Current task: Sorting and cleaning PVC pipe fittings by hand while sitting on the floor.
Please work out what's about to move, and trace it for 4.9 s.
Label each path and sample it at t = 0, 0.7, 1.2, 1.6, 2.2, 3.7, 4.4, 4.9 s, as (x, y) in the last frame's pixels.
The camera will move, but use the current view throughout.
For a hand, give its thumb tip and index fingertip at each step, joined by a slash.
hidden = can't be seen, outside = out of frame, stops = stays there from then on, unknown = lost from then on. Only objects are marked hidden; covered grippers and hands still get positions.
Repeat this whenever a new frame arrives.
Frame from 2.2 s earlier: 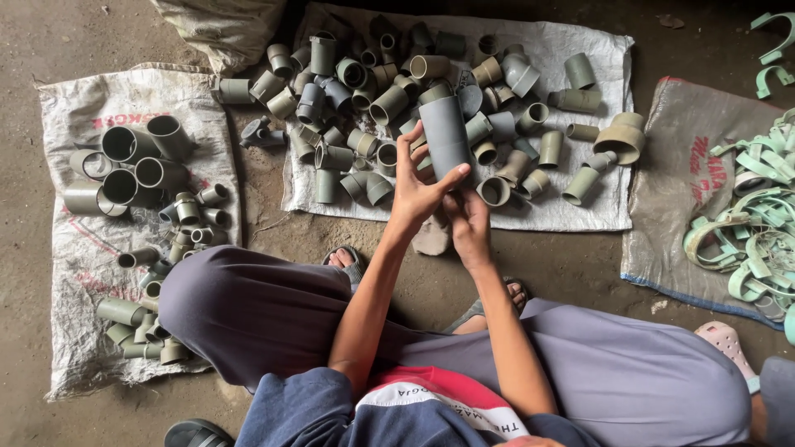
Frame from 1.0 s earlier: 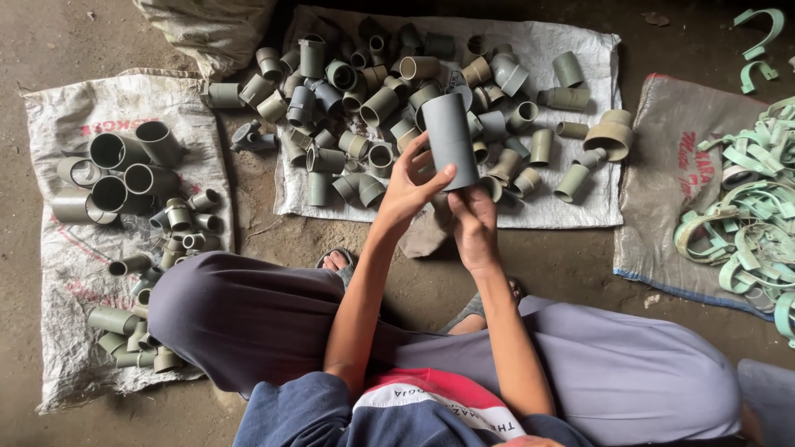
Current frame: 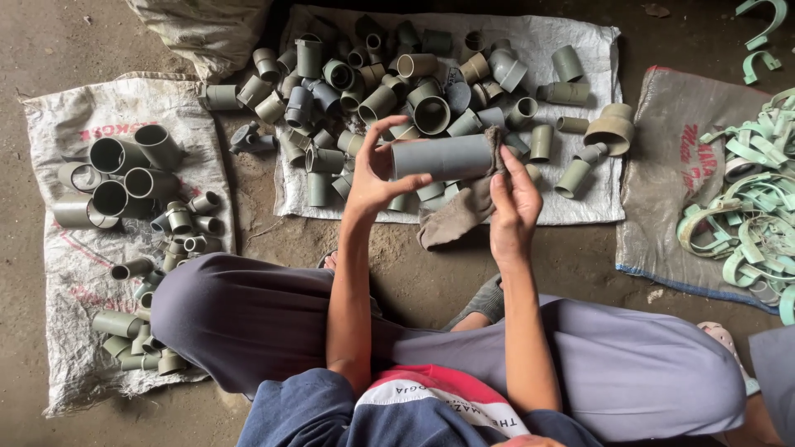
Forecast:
long blue-gray PVC coupling: (441, 158) (398, 145) (421, 148) (430, 150) (429, 143) (422, 143) (426, 150) (437, 145)
gray-brown cleaning rag: (457, 214) (432, 226) (426, 229) (428, 231) (417, 237) (417, 231) (412, 238) (424, 231)
left hand: (430, 186)/(401, 115) (358, 135)/(374, 117) (433, 169)/(377, 117) (439, 177)/(394, 100) (438, 169)/(405, 120) (427, 169)/(395, 123) (431, 173)/(406, 139) (448, 176)/(418, 138)
right hand: (498, 176)/(507, 146) (451, 188)/(450, 163) (436, 196)/(426, 187) (451, 205)/(445, 179) (430, 201)/(423, 189) (433, 201)/(428, 176) (427, 204)/(423, 180) (444, 196)/(438, 182)

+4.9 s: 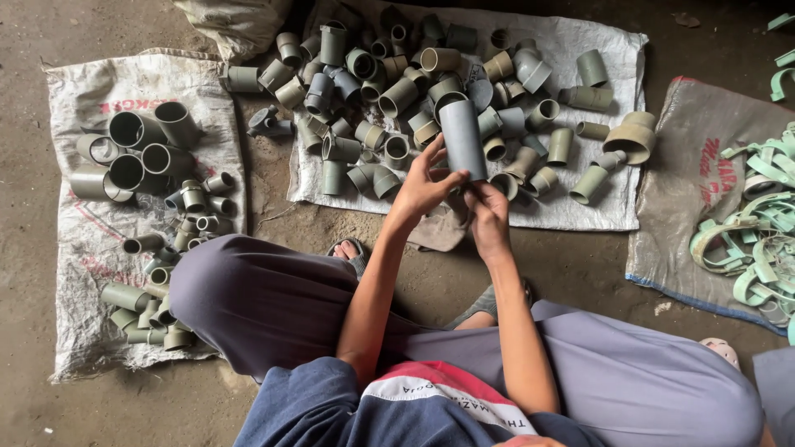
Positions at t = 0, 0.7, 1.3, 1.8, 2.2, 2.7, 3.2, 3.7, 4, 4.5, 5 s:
long blue-gray PVC coupling: (462, 142) (476, 138) (466, 132) (419, 131) (303, 109) (14, 118) (71, 128) (97, 134) (109, 152) stops
gray-brown cleaning rag: (441, 227) (441, 224) (448, 223) (420, 226) (416, 208) (411, 204) (418, 200) (420, 205) (435, 197) (495, 210) (510, 210)
olive-green PVC coupling: (397, 97) (397, 97) (397, 97) (397, 97) (397, 97) (397, 97) (397, 97) (397, 97) (397, 97) (397, 97) (370, 72)
left hand: (471, 173)/(442, 133) (477, 182)/(458, 126) (471, 158)/(463, 132) (433, 152)/(410, 131) (334, 130)/(278, 108) (79, 117)/outside (96, 127)/(21, 141) (113, 140)/(64, 144) (130, 93)/(120, 103) (376, 126)/(376, 82) (386, 78)/(359, 86)
right hand: (464, 193)/(459, 179) (473, 200)/(473, 176) (470, 197)/(469, 174) (432, 191)/(424, 170) (436, 176)/(431, 156) (433, 176)/(431, 156) (451, 185)/(453, 170) (454, 191)/(455, 174) (478, 177)/(485, 157) (550, 184)/(567, 156) (559, 180)/(574, 154)

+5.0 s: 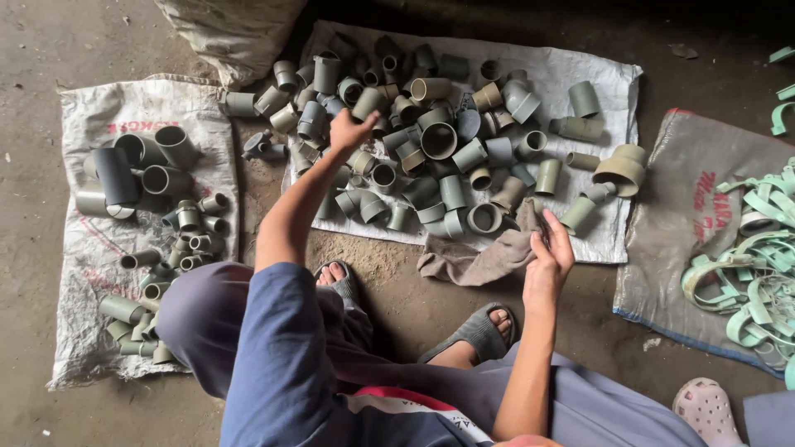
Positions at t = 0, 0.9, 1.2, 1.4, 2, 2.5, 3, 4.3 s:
gray-brown cleaning rag: (484, 258) (446, 257) (423, 273) (424, 275) (434, 271) stops
olive-green PVC coupling: (369, 104) (443, 163) (423, 178) (434, 186) (448, 211) (452, 214) (449, 215) (454, 211)
left hand: (381, 114)/(356, 119) (421, 181)/(432, 169) (404, 202)/(411, 178) (418, 208)/(424, 187) (422, 221)/(439, 211) (453, 239)/(449, 206) (442, 228)/(449, 198) (450, 230)/(450, 204)
right hand: (533, 234)/(550, 209) (491, 214)/(494, 202) (428, 228)/(440, 218) (436, 228)/(440, 224) (461, 224)/(460, 221) (472, 222)/(472, 213) (469, 221)/(470, 213) (459, 221)/(461, 221)

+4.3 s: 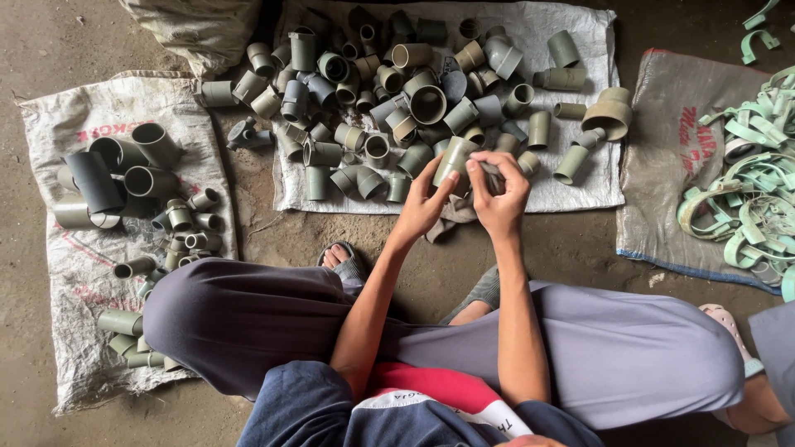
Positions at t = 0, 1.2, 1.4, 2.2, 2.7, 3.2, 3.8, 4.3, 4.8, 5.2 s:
gray-brown cleaning rag: (452, 214) (453, 214) (453, 214) (457, 214) (457, 214) (456, 212) (448, 215) (456, 218) (446, 229) (443, 236)
olive-green PVC coupling: (455, 164) (459, 166) (460, 165) (462, 164) (455, 165) (455, 158) (440, 156) (455, 166) (443, 179) (427, 176)
left hand: (459, 175)/(453, 151) (446, 172)/(456, 159) (457, 177)/(457, 153) (467, 184)/(456, 156) (442, 170)/(459, 161) (447, 168)/(441, 143) (425, 162)/(437, 158) (465, 177)/(459, 150) (441, 182)/(450, 164) (421, 184)/(436, 180)
right hand: (470, 160)/(471, 159) (486, 156)/(486, 152) (488, 156)/(488, 152) (490, 157)/(490, 152) (483, 161)/(482, 157) (476, 158)/(474, 154) (460, 169)/(460, 169) (476, 164)/(476, 162) (471, 174)/(469, 170) (452, 197)/(451, 193)

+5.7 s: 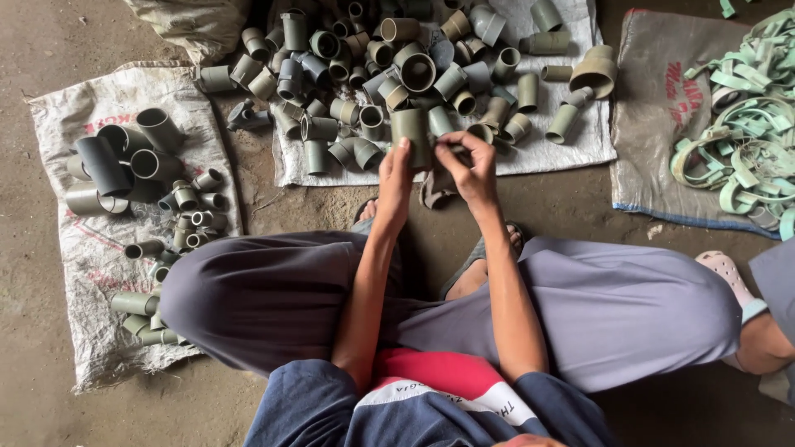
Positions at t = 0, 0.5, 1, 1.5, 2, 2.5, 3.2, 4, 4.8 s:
gray-brown cleaning rag: (437, 185) (437, 186) (440, 164) (467, 129) (410, 172) (412, 191) (427, 182) (425, 178) (420, 175)
olive-green PVC coupling: (411, 138) (419, 131) (398, 103) (390, 93) (374, 100) (408, 136) (421, 150) (418, 144) (403, 136)
left hand: (409, 142)/(417, 137) (409, 136)/(400, 123) (389, 113)/(381, 102) (374, 114)/(370, 85) (364, 110)/(357, 95) (399, 141)/(396, 131) (410, 154)/(411, 146) (420, 150)/(409, 140) (410, 141)/(396, 128)
right hand: (434, 147)/(433, 143) (444, 140)/(442, 137) (424, 80)/(418, 79) (449, 36)/(449, 31) (396, 104)/(393, 97) (419, 135)/(417, 133) (437, 131)/(436, 129) (429, 130)/(431, 126) (417, 137)/(418, 132)

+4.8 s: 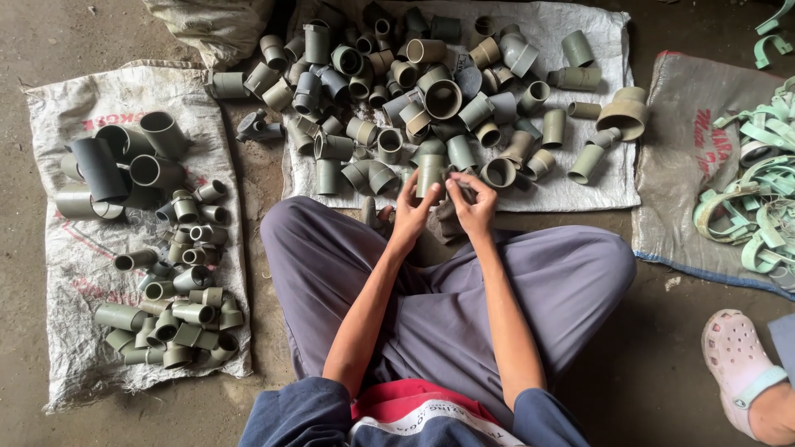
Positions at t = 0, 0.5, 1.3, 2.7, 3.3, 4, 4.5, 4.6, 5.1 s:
olive-green PVC coupling: (431, 178) (435, 181) (442, 185) (439, 181) (444, 172) (440, 161) (446, 172) (442, 172) (440, 164)
left hand: (439, 185)/(423, 167) (424, 183)/(430, 173) (441, 189)/(448, 182) (442, 181)/(433, 173) (441, 170)/(434, 171) (440, 164)/(432, 160) (442, 173)/(438, 169) (438, 170)/(433, 166) (436, 166)/(435, 164)
right hand: (446, 181)/(448, 175) (447, 184)/(449, 178) (463, 177)/(463, 171) (457, 180)/(459, 177) (462, 167)/(462, 163) (454, 154)/(456, 148) (463, 164)/(464, 162) (457, 169)/(460, 165) (461, 162)/(462, 158)

